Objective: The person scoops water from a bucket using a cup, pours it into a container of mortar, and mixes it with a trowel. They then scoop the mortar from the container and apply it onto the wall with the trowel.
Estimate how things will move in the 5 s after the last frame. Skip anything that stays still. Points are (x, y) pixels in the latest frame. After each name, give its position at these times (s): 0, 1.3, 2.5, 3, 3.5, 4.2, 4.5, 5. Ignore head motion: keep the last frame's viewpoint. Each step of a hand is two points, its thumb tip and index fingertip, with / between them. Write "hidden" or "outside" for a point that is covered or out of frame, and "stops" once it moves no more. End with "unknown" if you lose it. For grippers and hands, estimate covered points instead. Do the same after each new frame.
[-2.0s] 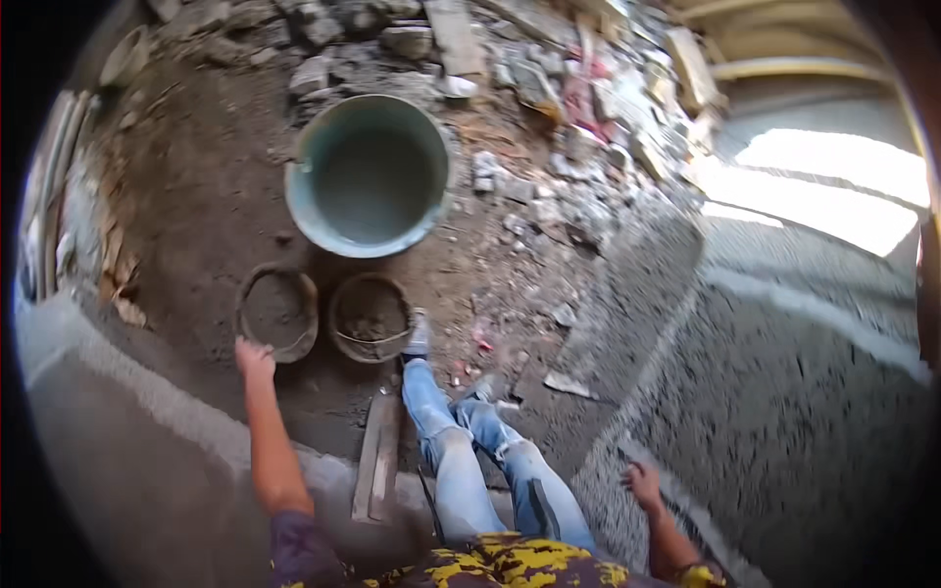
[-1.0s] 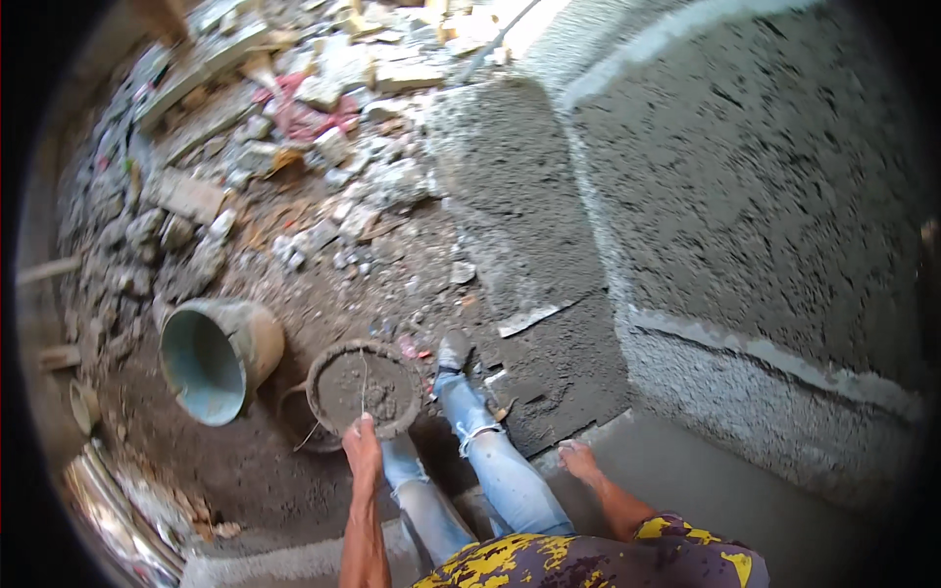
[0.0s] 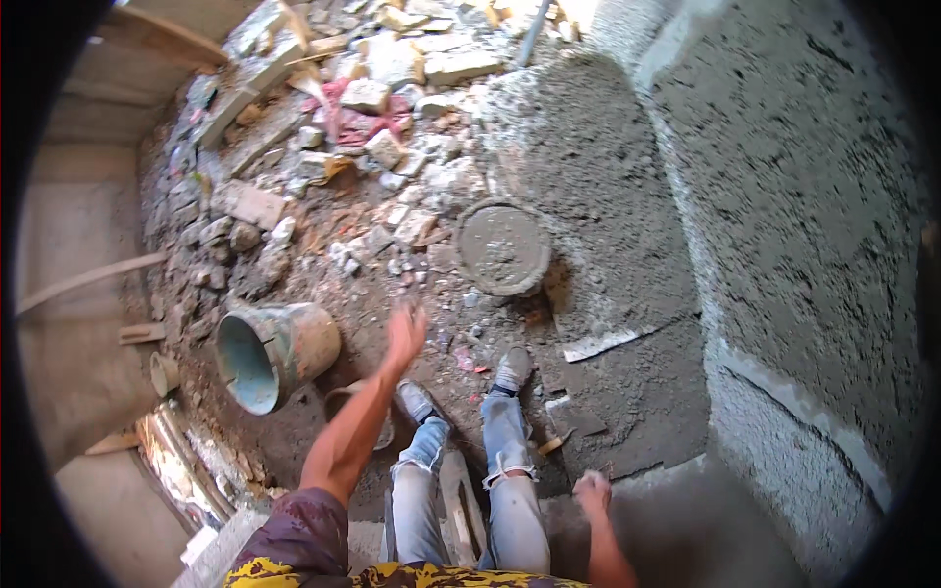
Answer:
small plastic cup: hidden hidden (281, 354) (318, 343) (543, 297) (466, 319) (280, 363) hidden
left hand: (436, 311)/(429, 305) (400, 452)/(394, 446) (397, 449)/(390, 441) (400, 452)/(390, 439) (414, 457)/(404, 444) (415, 452)/(404, 443) (404, 445)/(393, 434) (393, 452)/(387, 440)
right hand: (592, 480)/(589, 481) (367, 344)/(364, 332) (292, 362)/(276, 343) (320, 363)/(312, 323) (535, 313)/(557, 290) (456, 334)/(471, 303) (284, 382)/(278, 345) (466, 379)/(471, 373)

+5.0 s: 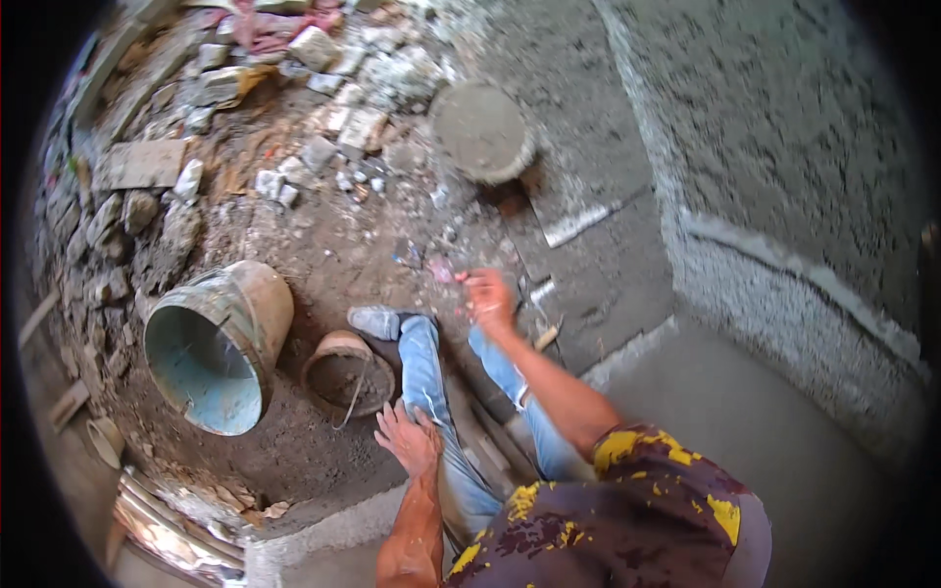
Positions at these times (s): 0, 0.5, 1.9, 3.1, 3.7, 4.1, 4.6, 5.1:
metal trowel with wooden handle: (569, 319) (561, 321) (567, 161) (530, 95) (544, 122) (535, 126) (516, 121) (516, 106)
left hand: (420, 409)/(403, 400) (426, 418)/(410, 404) (429, 372)/(413, 354) (462, 395)/(442, 389) (452, 395)/(433, 388) (452, 395)/(430, 387) (455, 392)/(436, 386) (463, 394)/(444, 389)
right hand: (473, 290)/(475, 282) (546, 342)/(551, 345) (582, 207)/(590, 199) (554, 112)/(559, 119) (566, 150)/(573, 141) (547, 161)/(555, 159) (539, 150)/(540, 152) (543, 120)/(544, 121)

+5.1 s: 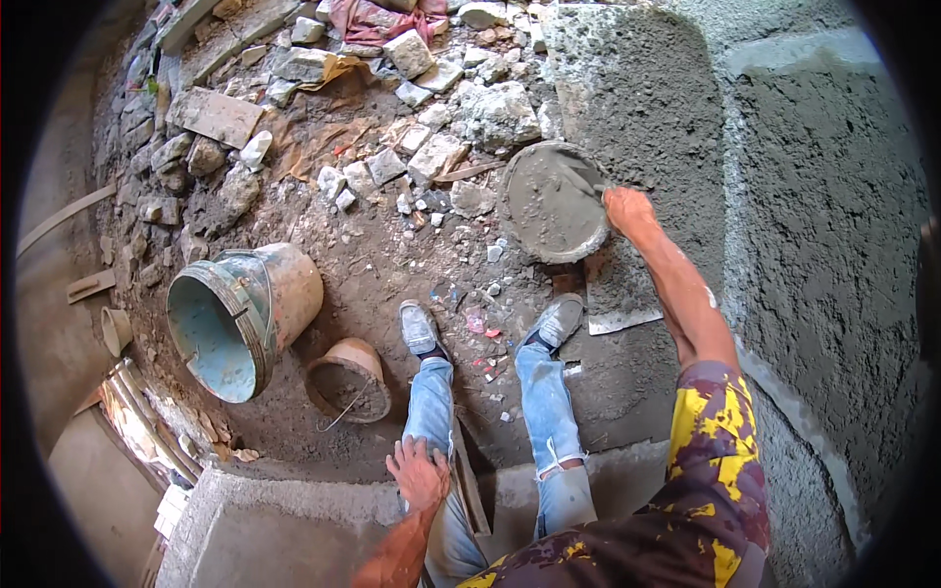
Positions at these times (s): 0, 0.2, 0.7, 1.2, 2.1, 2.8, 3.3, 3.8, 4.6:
metal trowel with wooden handle: (587, 184) (591, 221) (599, 207) (584, 209) (584, 226) (615, 181) (571, 217) (571, 183) (589, 240)
right hand: (613, 204)/(614, 205) (602, 237)/(602, 230) (636, 240)/(638, 230) (613, 234)/(614, 231) (613, 250)/(617, 246) (633, 213)/(635, 217) (604, 243)/(608, 241) (601, 200)/(603, 203) (613, 259)/(619, 258)

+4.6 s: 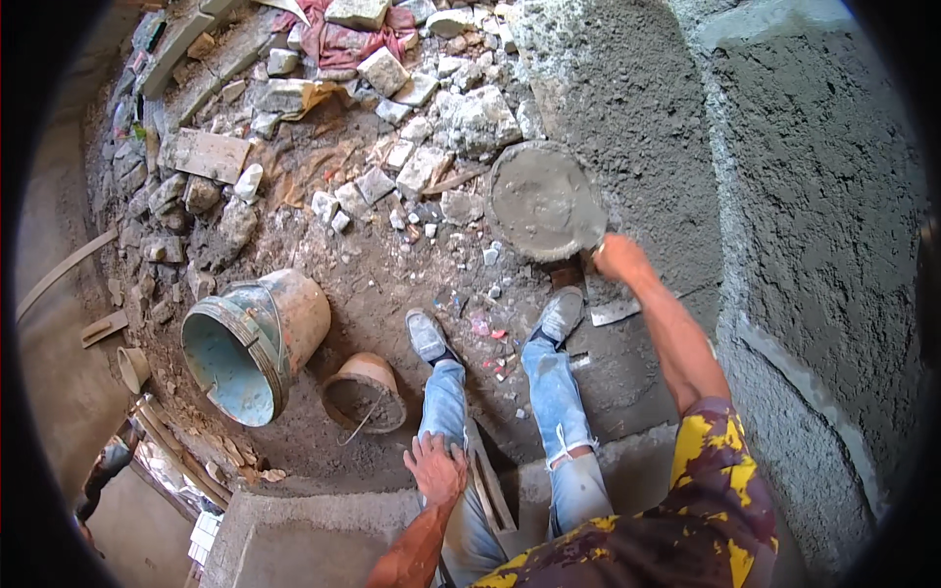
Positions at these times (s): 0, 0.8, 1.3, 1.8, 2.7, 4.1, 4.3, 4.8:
metal trowel with wooden handle: (588, 234) (576, 224) (580, 191) (573, 199) (558, 221) (613, 223) (573, 219) (563, 211)
right hand: (612, 251)/(619, 248) (611, 241)/(612, 238) (606, 204)/(608, 208) (604, 212)/(604, 211) (584, 252)/(584, 247) (610, 263)/(615, 259) (595, 256)/(598, 254) (581, 247)/(588, 238)

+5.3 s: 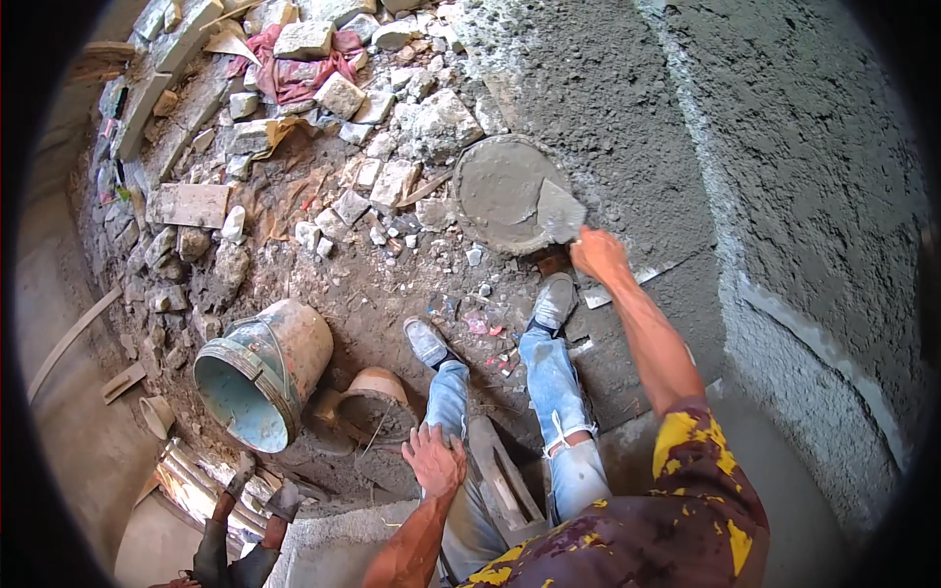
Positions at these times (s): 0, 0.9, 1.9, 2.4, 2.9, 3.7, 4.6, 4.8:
metal trowel with wooden handle: (565, 219) (526, 213) (777, 334) (525, 206) (517, 221) (772, 324) (529, 212) (472, 245)
left hand: (453, 440)/(436, 425) (432, 430)/(415, 413) (476, 455)/(456, 438) (453, 454)/(428, 438) (442, 455)/(421, 438) (469, 456)/(446, 444) (449, 450)/(424, 434) (450, 455)/(427, 443)
right hand: (574, 246)/(583, 238) (538, 255)/(554, 248) (784, 383)/(791, 380) (538, 226)/(545, 223) (545, 268)/(551, 261) (776, 369)/(781, 365) (542, 253)/(551, 247) (512, 295)/(517, 285)

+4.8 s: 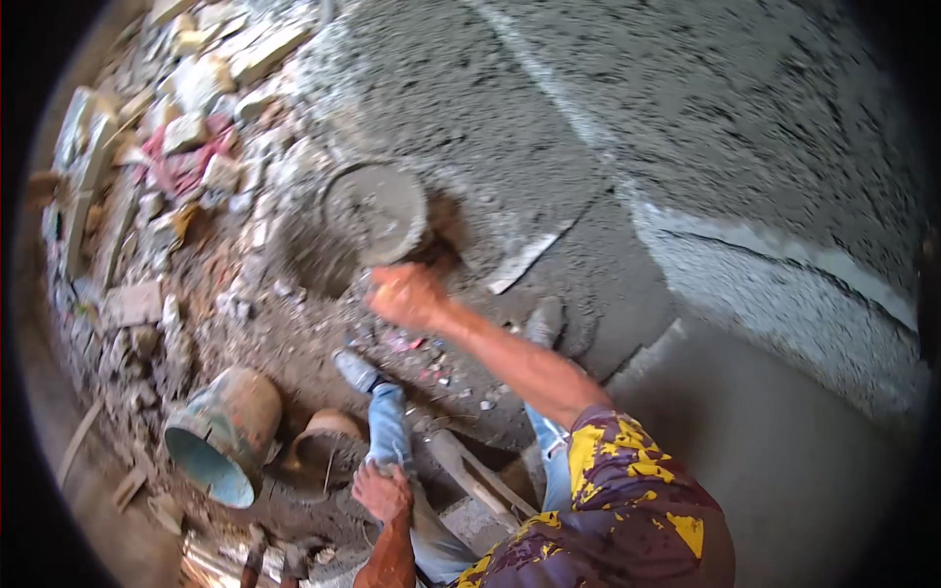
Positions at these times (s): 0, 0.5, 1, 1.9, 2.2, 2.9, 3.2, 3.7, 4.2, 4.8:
metal trowel with wooden handle: (329, 263) (725, 237) (423, 184) (335, 298) (649, 207) (406, 184) (377, 227) (332, 281) (720, 136) (393, 205)
left hand: (396, 468)/(372, 461) (422, 469)/(399, 464) (401, 461)/(375, 452) (407, 464)/(382, 457) (432, 462)/(410, 456) (395, 463)/(368, 453) (392, 465)/(366, 455) (407, 463)/(382, 454) (427, 468)/(404, 462) (395, 463)/(372, 455)
right hand: (377, 297)/(384, 288) (736, 249)/(732, 249) (454, 210)/(458, 205) (399, 317)/(403, 304) (623, 209)/(614, 204) (418, 205)/(423, 203) (403, 255)/(412, 248) (391, 303)/(399, 297) (721, 174)/(715, 174) (407, 227)/(412, 222)

